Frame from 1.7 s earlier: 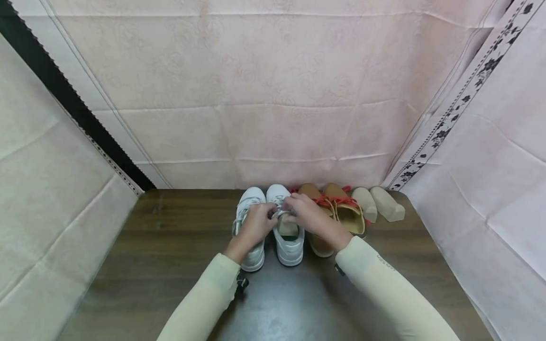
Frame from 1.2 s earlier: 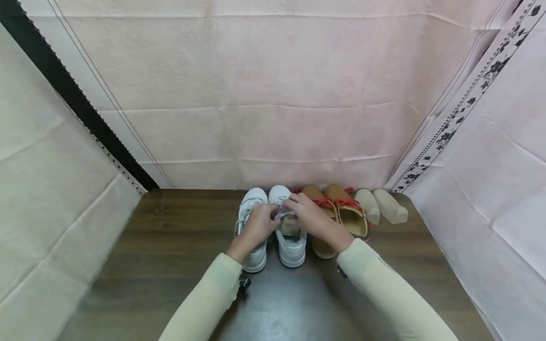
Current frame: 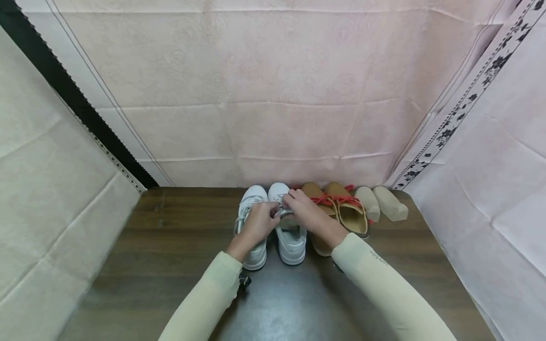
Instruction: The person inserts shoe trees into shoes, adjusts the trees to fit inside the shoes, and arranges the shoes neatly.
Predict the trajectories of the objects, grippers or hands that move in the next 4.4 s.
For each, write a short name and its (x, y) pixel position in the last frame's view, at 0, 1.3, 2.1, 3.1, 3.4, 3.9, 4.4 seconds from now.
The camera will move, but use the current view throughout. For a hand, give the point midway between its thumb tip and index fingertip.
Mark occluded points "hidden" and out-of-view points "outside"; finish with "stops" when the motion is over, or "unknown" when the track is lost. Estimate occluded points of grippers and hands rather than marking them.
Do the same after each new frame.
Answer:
white sneaker: (252, 225) (252, 225) (252, 226) (224, 219) (221, 219) stops
white sneaker: (288, 224) (288, 225) (287, 223) (254, 222) (250, 222) stops
beige foam shoe tree: (289, 223) (289, 222) (288, 221) (253, 220) (248, 221) stops
left hand: (276, 216) (252, 205) (239, 234) (207, 221) (203, 221) (201, 215) (225, 201)
right hand: (283, 213) (295, 224) (293, 232) (256, 227) (250, 228) (256, 227) (281, 221)

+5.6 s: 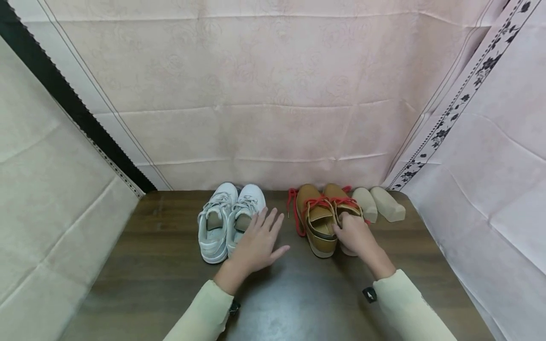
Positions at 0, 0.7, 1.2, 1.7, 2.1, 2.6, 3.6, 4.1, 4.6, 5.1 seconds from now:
brown shoe with red laces: (317, 221) (311, 223) (305, 227) (297, 232) (292, 236) stops
brown shoe with red laces: (345, 219) (340, 223) (334, 229) (325, 234) (320, 237) stops
left hand: (284, 230) (280, 224) (280, 221) (279, 219) (280, 221) (281, 227) (282, 223) stops
right hand: (336, 224) (330, 226) (320, 232) (310, 239) (304, 242) (314, 230) (361, 203) (370, 209) (371, 212) (372, 214)

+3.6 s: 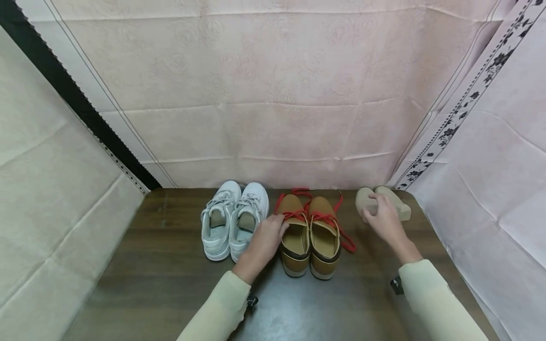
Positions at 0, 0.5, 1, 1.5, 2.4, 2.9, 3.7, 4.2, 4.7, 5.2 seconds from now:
beige foam shoe tree: (366, 204) (368, 204) (368, 204) (365, 207) (356, 214) (349, 219) (328, 234) (314, 248) (303, 248) (295, 243)
right hand: (365, 202) (374, 208) (376, 212) (376, 214) (370, 218) (365, 222) (345, 236) (329, 249) (315, 250) (304, 242)

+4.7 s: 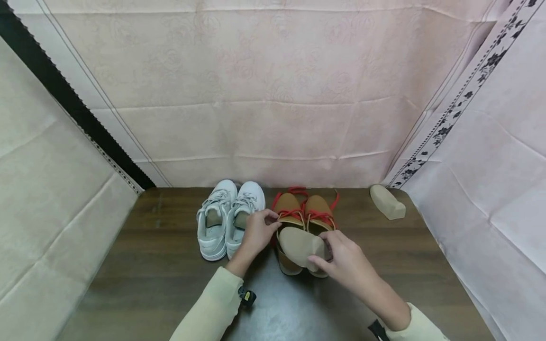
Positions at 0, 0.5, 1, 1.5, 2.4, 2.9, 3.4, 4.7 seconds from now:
beige foam shoe tree: (301, 247) (294, 242) (290, 239) (289, 235) stops
right hand: (312, 249) (302, 241) (295, 238) (292, 232) (289, 228) (285, 229) stops

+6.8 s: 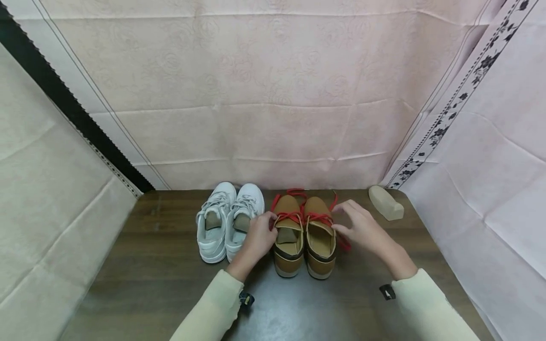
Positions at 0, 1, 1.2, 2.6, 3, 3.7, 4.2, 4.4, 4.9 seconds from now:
beige foam shoe tree: (386, 203) (386, 203) (384, 202) (385, 202) (385, 202) (380, 201) (370, 201) (366, 204) (361, 210)
left hand: (275, 223) (295, 217) (302, 215) (310, 221) stops
right hand: (331, 219) (381, 201) (385, 201) (393, 207) (393, 207) (390, 205) (382, 206) (379, 208) (374, 214)

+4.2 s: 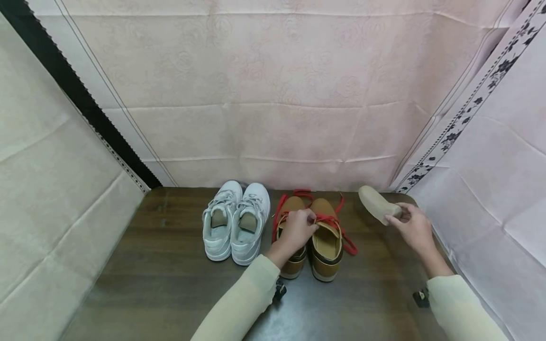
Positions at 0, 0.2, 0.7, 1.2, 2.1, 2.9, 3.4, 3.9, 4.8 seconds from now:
beige foam shoe tree: (379, 205) (375, 207) (369, 213) (363, 219) (345, 247) (332, 249) (327, 243) stops
right hand: (390, 210) (386, 212) (381, 218) (376, 222) (357, 246) (341, 250) (332, 241) (328, 237) (329, 238)

